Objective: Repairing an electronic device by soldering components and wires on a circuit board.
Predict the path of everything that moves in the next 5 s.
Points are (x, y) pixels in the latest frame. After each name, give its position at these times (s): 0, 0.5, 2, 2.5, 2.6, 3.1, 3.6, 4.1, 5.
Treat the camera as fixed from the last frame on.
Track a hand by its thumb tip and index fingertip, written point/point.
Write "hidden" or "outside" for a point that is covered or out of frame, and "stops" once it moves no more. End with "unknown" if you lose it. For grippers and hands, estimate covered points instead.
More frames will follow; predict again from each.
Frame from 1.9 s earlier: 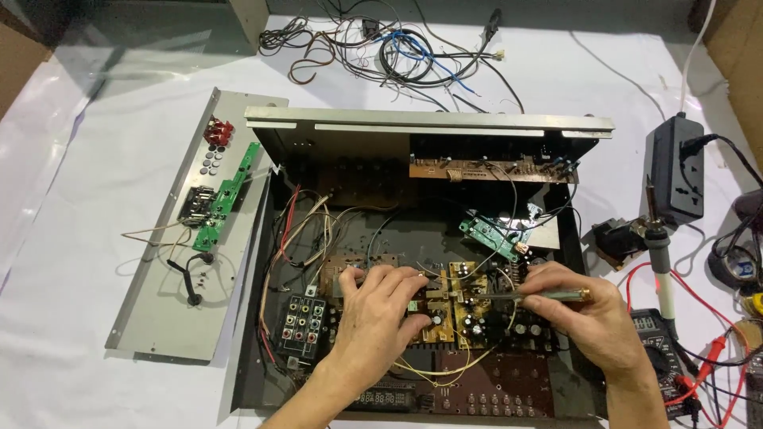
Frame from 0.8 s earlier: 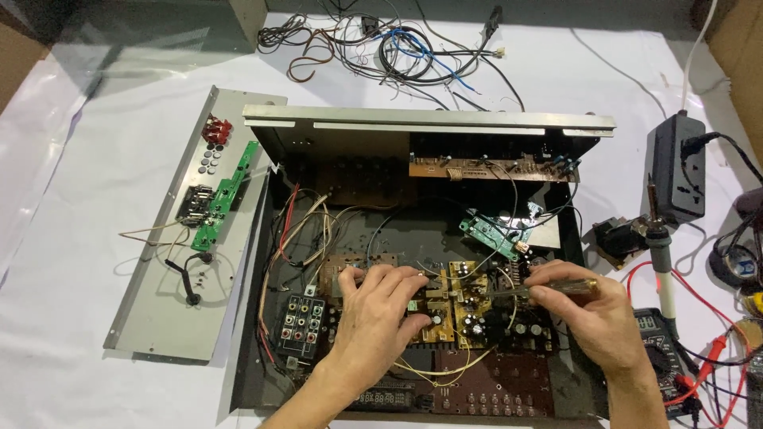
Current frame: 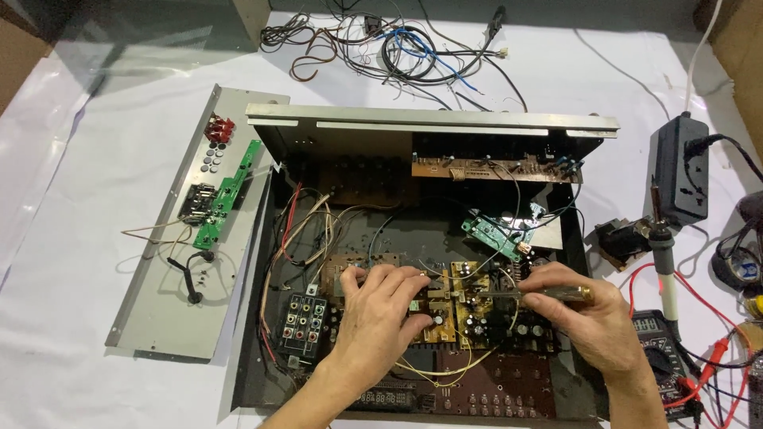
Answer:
clear-handled tester screwdriver with brass cap: (538, 293) (541, 301) (550, 301) (538, 309) (567, 298) (553, 288) (559, 284) stops
right hand: (529, 300)/(521, 289) (525, 306)/(518, 294) (551, 294)/(537, 301) (532, 309)/(518, 312) (562, 290)/(548, 289) (548, 282)/(536, 285) (551, 281)/(540, 279) stops

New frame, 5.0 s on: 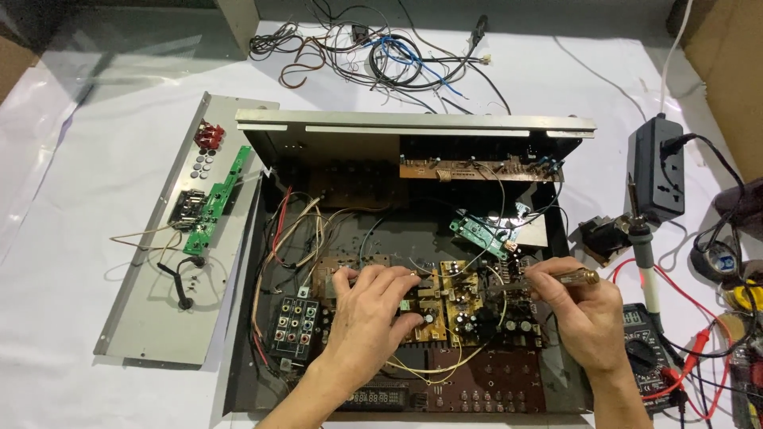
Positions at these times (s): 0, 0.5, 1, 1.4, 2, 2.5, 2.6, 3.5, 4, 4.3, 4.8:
left hand: (419, 319)/(418, 280) (426, 311)/(436, 286) (462, 368)/(472, 328) stops
right hand: (538, 275)/(529, 278) (535, 278)/(526, 279) (535, 279)/(528, 281) (538, 275)/(529, 281) (538, 274)/(531, 281) (538, 275)/(531, 281) (537, 274)/(530, 281) (544, 282)/(535, 287) (538, 281)/(530, 286) (533, 283)/(530, 285) (523, 285)/(527, 283)

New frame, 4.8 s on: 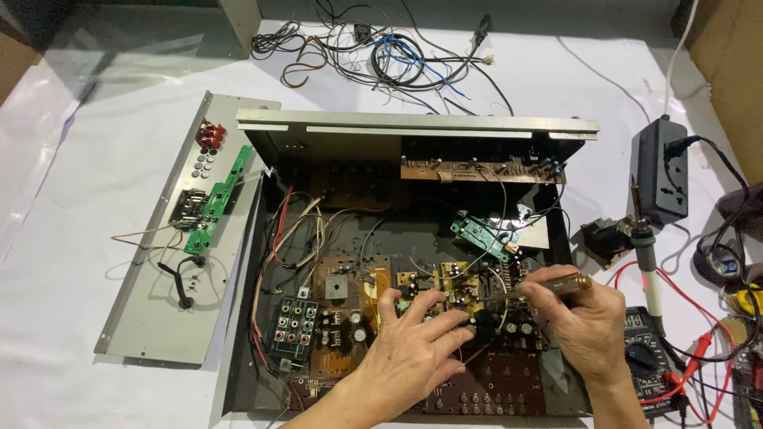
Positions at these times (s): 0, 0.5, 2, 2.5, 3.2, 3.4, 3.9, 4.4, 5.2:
right hand: (525, 288)/(528, 286) (521, 287)/(520, 282) (523, 291)/(516, 290) (522, 290)/(515, 292) (540, 281)/(532, 281) (539, 282)/(534, 284) (524, 291)/(516, 291) (521, 292)/(515, 293) (517, 296)/(515, 299)

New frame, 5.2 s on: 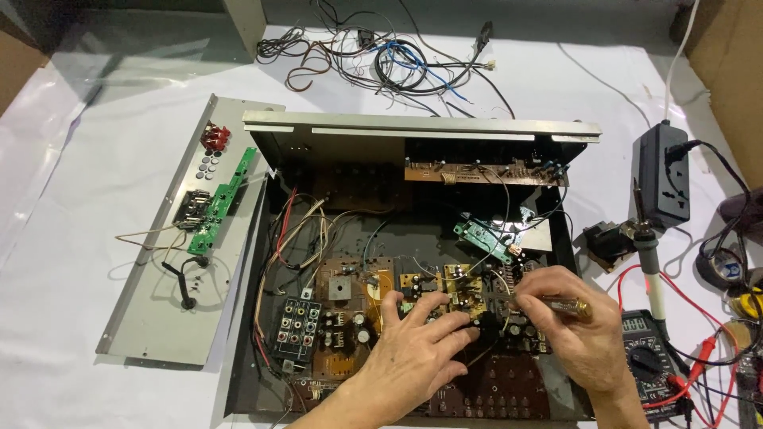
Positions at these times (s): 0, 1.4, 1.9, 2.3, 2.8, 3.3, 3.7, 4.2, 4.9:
clear-handled tester screwdriver with brass cap: (542, 303) (537, 298) (546, 296) (545, 298) (541, 304) (536, 305) (534, 306) (533, 311) (517, 314)
right hand: (520, 298)/(518, 300) (519, 294)/(516, 297) (528, 292)/(524, 296) (527, 293)/(522, 298) (517, 296)/(516, 301) (513, 298)/(511, 300) (513, 299)/(511, 304) (511, 303)/(509, 304) (494, 305)/(496, 310)

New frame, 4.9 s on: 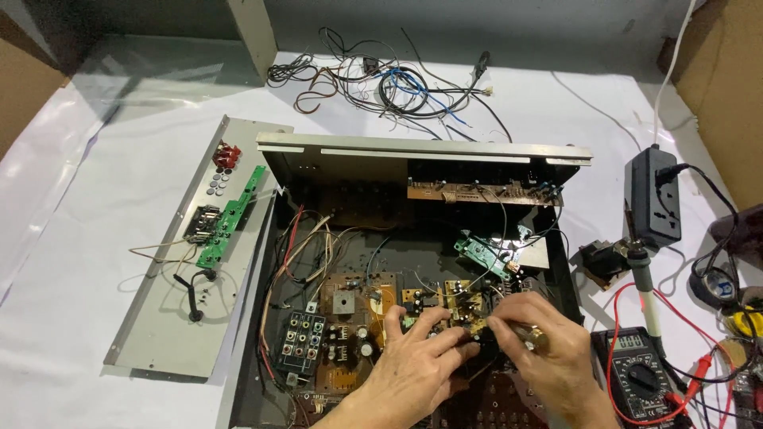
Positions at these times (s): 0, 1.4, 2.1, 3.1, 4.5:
clear-handled tester screwdriver with brass cap: (514, 329) (534, 320) (536, 323) (527, 320) (518, 335)
right hand: (492, 320)/(494, 324) (509, 317)/(506, 320) (511, 315)/(509, 320) (503, 316)/(501, 322) (495, 326)/(496, 328)

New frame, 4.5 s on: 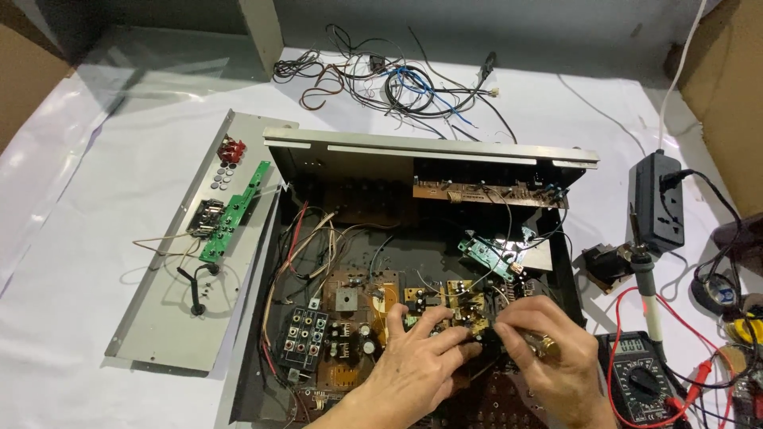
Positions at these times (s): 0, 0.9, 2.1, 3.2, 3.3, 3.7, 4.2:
clear-handled tester screwdriver with brass cap: (522, 335) (515, 344) (534, 324) (523, 336) (520, 338) (524, 332) (580, 322)
right hand: (499, 326)/(500, 328) (494, 336)/(494, 334) (508, 315)/(509, 321) (501, 325)/(501, 328) (498, 329)/(497, 327) (501, 324)/(501, 327) (560, 307)/(552, 311)

